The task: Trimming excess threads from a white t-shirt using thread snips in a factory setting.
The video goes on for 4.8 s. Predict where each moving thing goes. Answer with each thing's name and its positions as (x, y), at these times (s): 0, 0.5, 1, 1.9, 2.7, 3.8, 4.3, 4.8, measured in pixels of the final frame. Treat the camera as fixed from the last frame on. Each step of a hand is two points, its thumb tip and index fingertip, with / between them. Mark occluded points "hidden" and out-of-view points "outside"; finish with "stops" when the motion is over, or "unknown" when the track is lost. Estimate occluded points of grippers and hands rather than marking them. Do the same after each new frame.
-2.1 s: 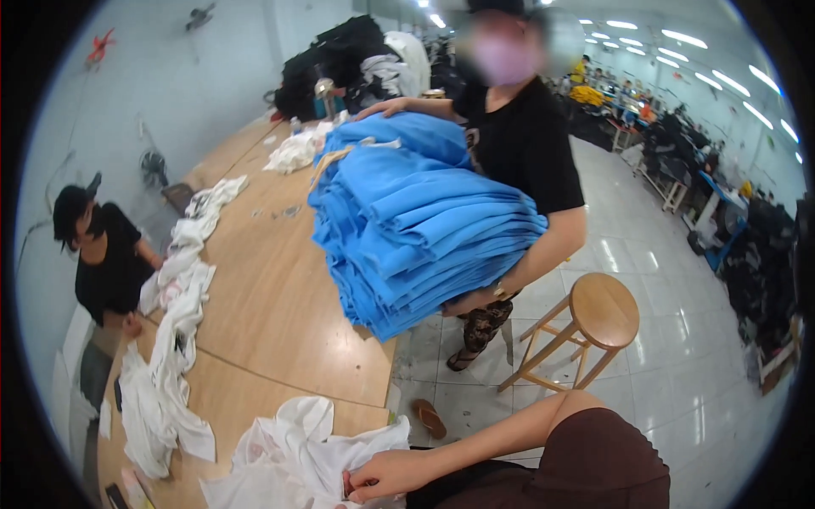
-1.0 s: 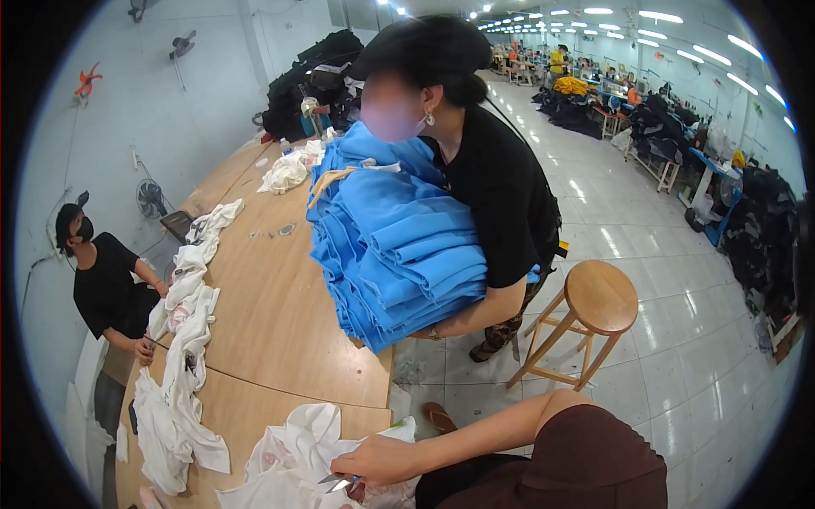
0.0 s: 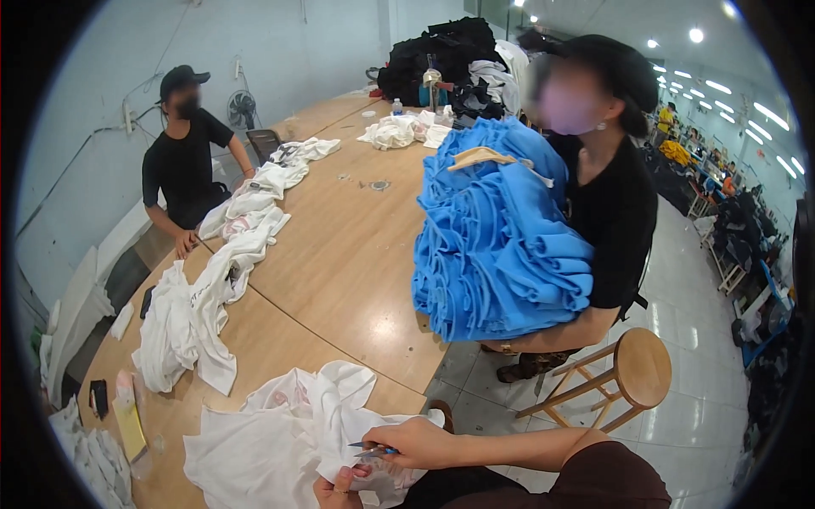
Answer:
white t-shirt with pink print: (287, 439) (302, 444) (295, 447) (278, 463) (290, 452) stops
blue-handled thread snips: (374, 448) (373, 462) (376, 470) (391, 460) (378, 472) (378, 477) stops
left hand: (350, 471)/(359, 469) (357, 474)/(363, 470) (360, 477)/(367, 474) (376, 471)/(379, 463) (363, 481)/(373, 485) (365, 489)/(373, 490) (366, 491)/(372, 488) (371, 496)/(373, 486)
right hand: (385, 457)/(367, 443) (385, 464)/(382, 458) (386, 469)/(390, 486) (394, 460)/(398, 468) (388, 471)/(393, 481) (388, 476)/(396, 486) (386, 478)/(398, 488) (392, 480)/(405, 490)

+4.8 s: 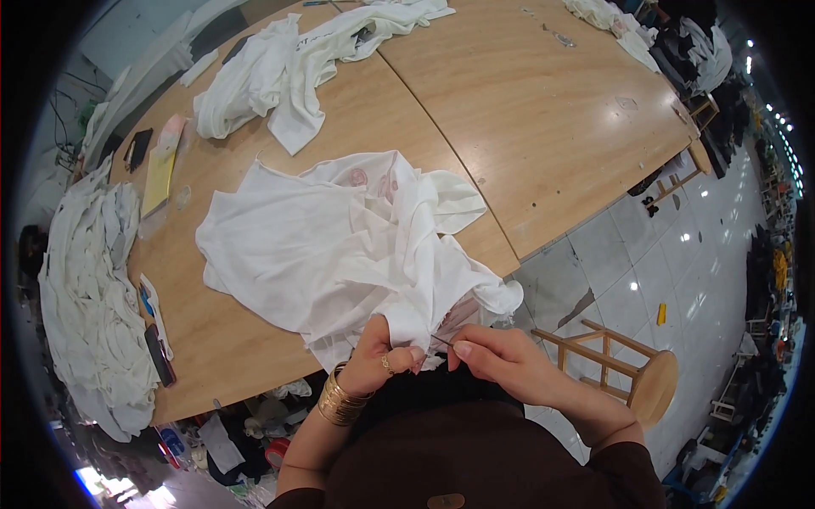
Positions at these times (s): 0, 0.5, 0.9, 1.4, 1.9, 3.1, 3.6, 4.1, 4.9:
white t-shirt with pink print: (353, 251) (354, 249) (358, 248) (354, 254) (348, 254) (352, 254) (357, 251) (415, 240) (382, 249)
blue-handled thread snips: (444, 342) (442, 343) (439, 341) (476, 310) (490, 306) (447, 350) (450, 340) (449, 297) (479, 301)
left hand: (418, 352)/(425, 339) (416, 351)/(422, 340) (417, 354)/(423, 345) (435, 361)/(446, 353) (444, 336)/(445, 325) (424, 347)/(430, 349) (428, 353)/(436, 351) (384, 313)/(387, 298) (399, 321)/(404, 291)
right hand: (462, 348)/(460, 365) (459, 350)/(457, 366) (454, 349)/(453, 364) (448, 324)/(463, 328) (460, 312)/(476, 321) (466, 349)/(464, 364) (465, 342)/(466, 357) (433, 311)/(437, 302) (461, 300)/(465, 287)

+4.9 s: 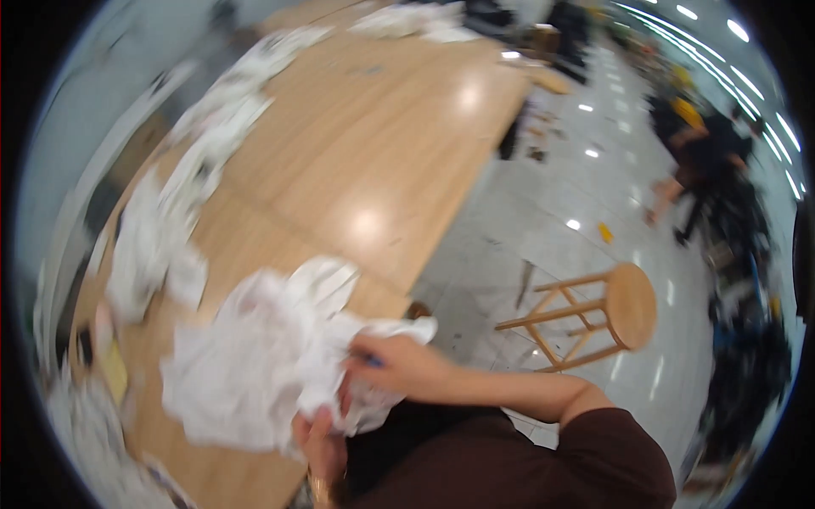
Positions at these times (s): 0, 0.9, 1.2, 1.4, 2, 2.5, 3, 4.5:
white t-shirt with pink print: (280, 360) (263, 374) (264, 374) (264, 374) (264, 375) (265, 376) (266, 374) (283, 347)
blue-handled thread snips: (369, 360) (367, 407) (353, 410) (356, 409) (354, 414) (352, 414) (355, 415) (334, 393)
left hand: (322, 407)/(319, 381) (333, 416)/(342, 408) (334, 418)/(343, 408) (339, 421)/(348, 408) (335, 422)/(345, 407) (338, 426)/(347, 406) (338, 426)/(347, 401) (331, 403)/(329, 395)
right hand: (351, 369)/(355, 355) (371, 418)/(369, 407) (363, 414)/(372, 412) (360, 407)/(375, 411) (358, 410)/(377, 419) (358, 413)/(375, 415) (361, 412)/(381, 419) (339, 402)/(341, 394)

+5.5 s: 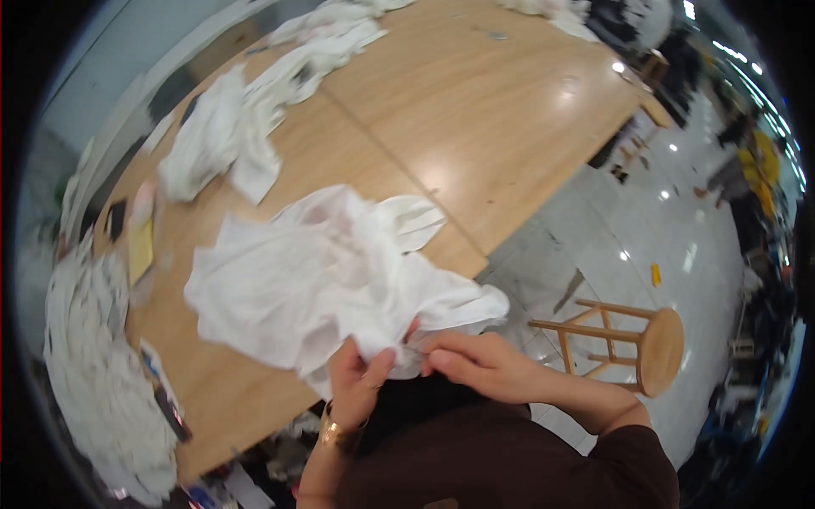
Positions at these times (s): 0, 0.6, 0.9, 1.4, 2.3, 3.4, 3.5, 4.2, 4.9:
white t-shirt with pink print: (329, 282) (318, 293) (320, 293) (319, 294) (321, 294) (361, 263) (362, 262) (378, 263) (377, 261)
blue-handled thread snips: (419, 352) (411, 355) (410, 357) (414, 358) (411, 360) (403, 307) (403, 306) (406, 306) (425, 299)
left hand: (382, 351)/(382, 324) (387, 360)/(391, 335) (388, 360)/(392, 338) (392, 364)/(393, 353) (390, 369)/(394, 355) (368, 339)/(361, 349) (365, 338)/(357, 351) (361, 342)/(361, 331) (364, 340)/(365, 330)
right hand: (433, 359)/(432, 365) (425, 354)/(424, 372) (422, 361)/(428, 367) (425, 361)/(434, 367) (423, 363)/(436, 371) (395, 319)/(402, 316) (395, 318)/(402, 316) (403, 316)/(407, 309) (432, 315)/(429, 304)

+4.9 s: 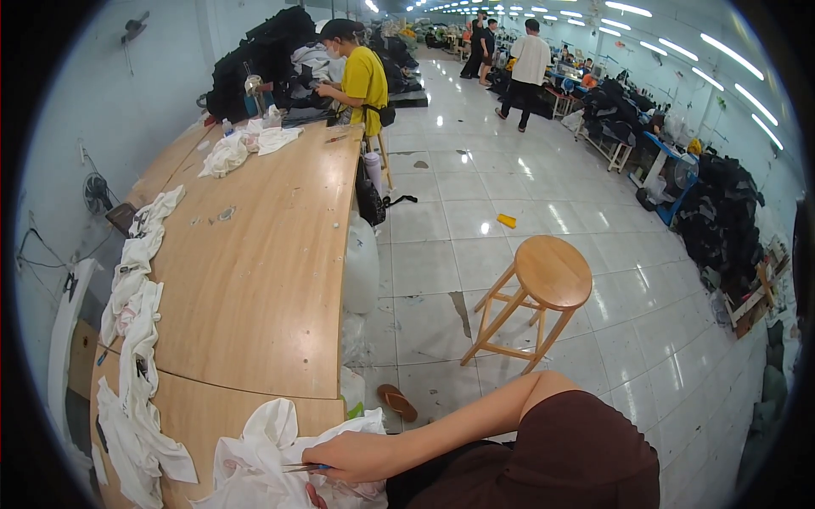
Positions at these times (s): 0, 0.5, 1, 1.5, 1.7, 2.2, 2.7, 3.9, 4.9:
white t-shirt with pink print: (271, 464) (271, 466) (271, 466) (272, 465) (272, 465) (271, 464) (270, 476) (262, 507) (265, 505)
blue-handled thread snips: (307, 467) (304, 471) (305, 471) (311, 475) (311, 476) (316, 480) (308, 497) (343, 499) (343, 500)
left hand: outside/(311, 507) outside/(310, 506) outside/(309, 505) outside/(312, 504) outside/(311, 504) outside/(313, 504) (317, 508)/(310, 495) outside/(325, 492) outside/(331, 489)
right hand: (319, 473)/(315, 467) (314, 477)/(310, 469) (317, 478)/(312, 470) (320, 483)/(317, 472) (320, 484)/(317, 473) (325, 490)/(319, 478) (318, 502)/(321, 491) (346, 496)/(365, 500) (345, 498)/(367, 498)

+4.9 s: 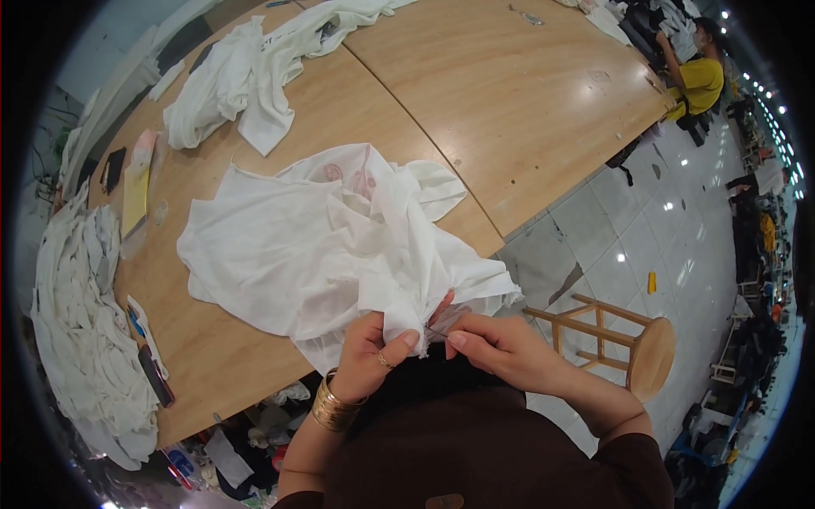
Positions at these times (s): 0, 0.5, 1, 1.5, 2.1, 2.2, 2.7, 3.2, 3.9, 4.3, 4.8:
white t-shirt with pink print: (337, 248) (338, 250) (335, 251) (336, 249) (338, 252) (338, 252) (348, 253) (385, 221) (335, 250) stops
blue-handled thread snips: (439, 333) (435, 334) (436, 337) (440, 336) (430, 338) (429, 337) (435, 307) (427, 281) (439, 335) (441, 336) (439, 326)
left hand: (410, 337)/(423, 303) (409, 344)/(418, 312) (413, 342)/(419, 323) (415, 341)/(423, 321) (411, 347)/(417, 322) (410, 350)/(418, 320) (392, 344)/(386, 298) (374, 316)/(367, 300) (410, 329)/(421, 313) (412, 333)/(420, 317) (420, 339)/(427, 327)
right hand: (454, 338)/(457, 353) (450, 339)/(455, 351) (448, 342)/(453, 355) (455, 341)/(459, 357) (444, 342)/(455, 357) (443, 342)/(455, 355) (418, 315)/(419, 302) (426, 302)/(425, 294) (460, 338)/(453, 345) (458, 338)/(460, 357) (452, 333)/(461, 353)

